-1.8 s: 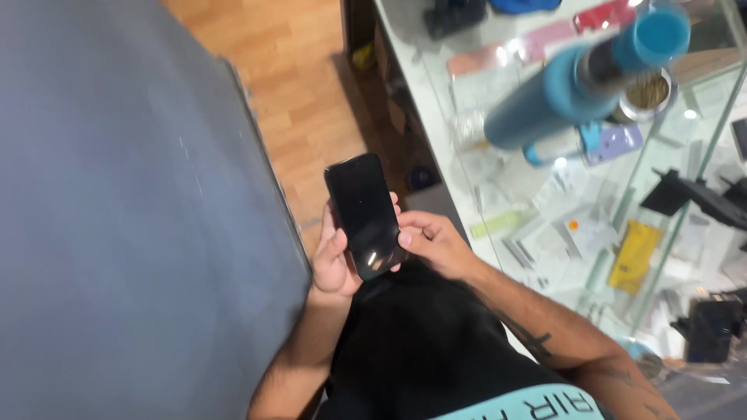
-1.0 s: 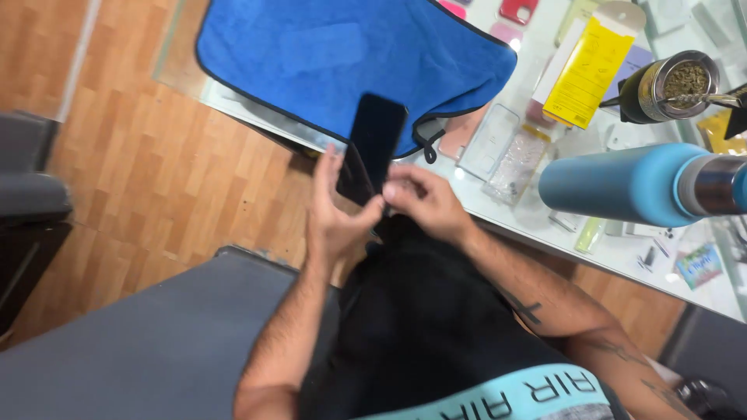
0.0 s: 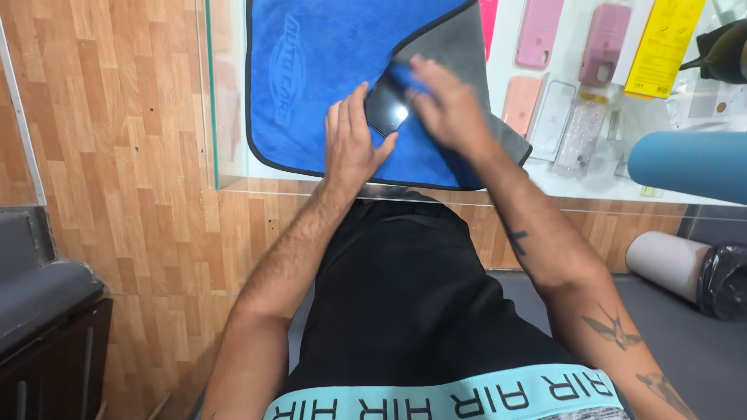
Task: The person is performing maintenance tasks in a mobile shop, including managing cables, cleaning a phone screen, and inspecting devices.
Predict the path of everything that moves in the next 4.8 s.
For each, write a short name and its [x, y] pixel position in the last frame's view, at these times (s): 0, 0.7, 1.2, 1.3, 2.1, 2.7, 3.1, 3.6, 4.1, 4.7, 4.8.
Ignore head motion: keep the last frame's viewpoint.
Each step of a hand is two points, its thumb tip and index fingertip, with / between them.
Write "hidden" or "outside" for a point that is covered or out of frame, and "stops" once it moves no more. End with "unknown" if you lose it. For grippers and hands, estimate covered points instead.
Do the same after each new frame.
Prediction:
black smartphone: [391, 102] [393, 100] [394, 99] [394, 99] [395, 101] [383, 96] [414, 108] [389, 96] [367, 110] [375, 108] [351, 122]
blue and grey microfiber towel: [356, 76] [354, 72] [367, 73] [370, 73] [377, 79] [388, 98] [410, 85] [392, 77] [374, 78] [372, 72] [376, 69]
left hand: [395, 135]/[364, 86] [394, 136]/[362, 81] [395, 136]/[356, 75] [396, 137]/[356, 75] [399, 139]/[360, 79] [388, 142]/[340, 96] [388, 139]/[391, 76] [379, 130]/[355, 52] [362, 144]/[335, 73] stops
right hand: [412, 95]/[413, 63] [423, 87]/[419, 58] [424, 87]/[422, 57] [415, 87]/[414, 55] [411, 74]/[410, 45] [502, 59]/[492, 64] [572, 34]/[565, 16] [486, 78]/[483, 93] [400, 151]/[388, 132] [400, 92]/[396, 69] [360, 119]/[356, 95]

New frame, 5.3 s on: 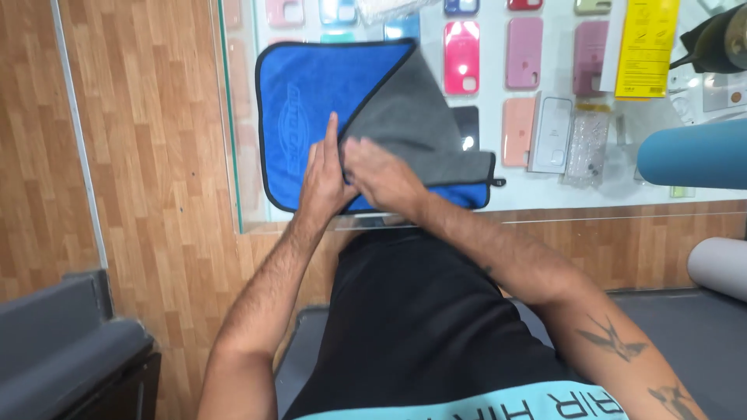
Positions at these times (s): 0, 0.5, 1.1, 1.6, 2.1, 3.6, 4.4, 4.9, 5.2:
black smartphone: [351, 161] [350, 162] [372, 137] [385, 129] stops
blue and grey microfiber towel: [368, 119] [374, 120] [417, 119] [427, 133] stops
small white wipe: hidden hidden hidden hidden hidden hidden [662, 274] [576, 165] [565, 128]
left hand: [367, 178]/[333, 114] [364, 185]/[340, 122] [348, 171]/[341, 105] [360, 161]/[333, 106] [564, 238]/[574, 223] [566, 289]/[572, 288] [722, 316]/[734, 286] [582, 183]/[551, 144] [557, 150]/[542, 132]
right hand: [349, 178]/[341, 160] [376, 170]/[368, 163] [480, 178]/[491, 156] [524, 228]/[523, 214] [621, 230]/[615, 225] [698, 160]/[685, 160] [685, 273]/[674, 283] [709, 236]/[685, 226] [672, 262]/[657, 255]

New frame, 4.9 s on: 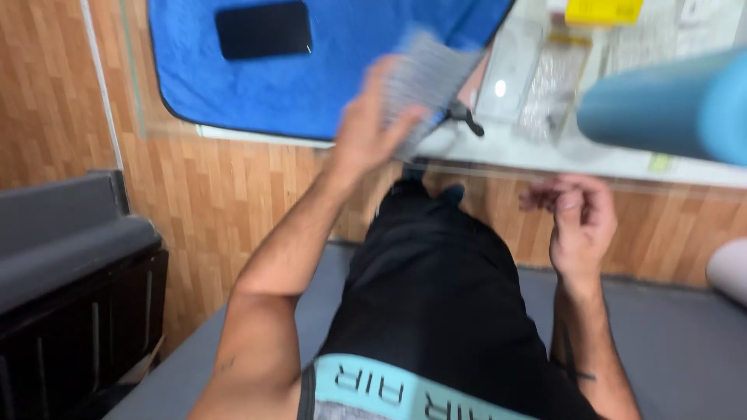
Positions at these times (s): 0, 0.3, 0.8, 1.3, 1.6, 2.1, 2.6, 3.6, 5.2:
small white wipe: [426, 84] [378, 23] hidden hidden hidden hidden hidden hidden hidden
left hand: [429, 107]/[398, 53] [367, 52]/[338, 22] outside outside outside outside outside unknown
right hand: [571, 193]/[560, 181] [546, 223]/[536, 213] outside outside outside outside outside unknown

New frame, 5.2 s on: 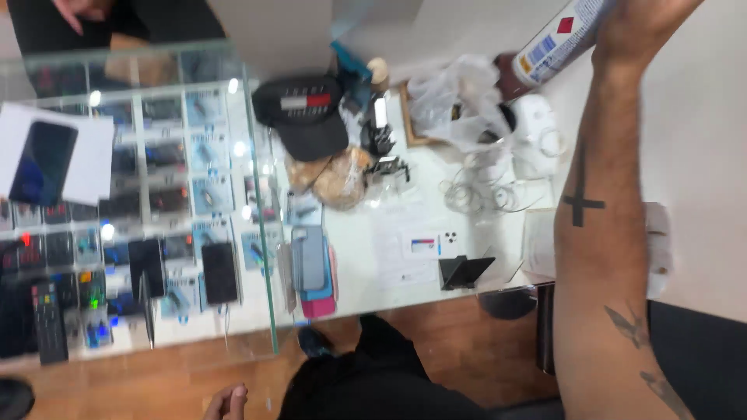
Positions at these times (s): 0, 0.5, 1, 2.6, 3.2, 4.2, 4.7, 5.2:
aerosol spray can with blue cap: [563, 39] [570, 15] [413, 177] outside [85, 414] [489, 173] [472, 149] [295, 397]
right hand: outside outside [412, 137]/[487, 55] outside outside [489, 174]/[528, 160] [473, 134]/[515, 120] outside

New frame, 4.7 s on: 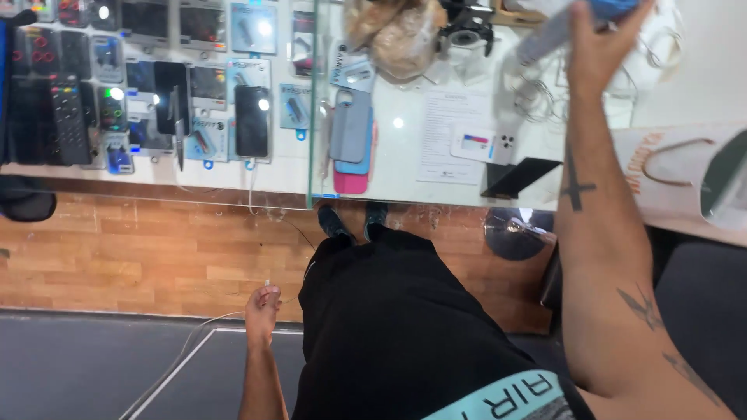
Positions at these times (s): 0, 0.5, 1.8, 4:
aerosol spray can with blue cap: [564, 28] [314, 251] [469, 285] [562, 11]
left hand: [275, 289]/[276, 289] [286, 274]/[283, 274] [278, 294]/[276, 294] [261, 331]/[262, 331]
right hand: [577, 3]/outside [300, 287]/[273, 257] [433, 279]/[440, 252] [655, 10]/outside

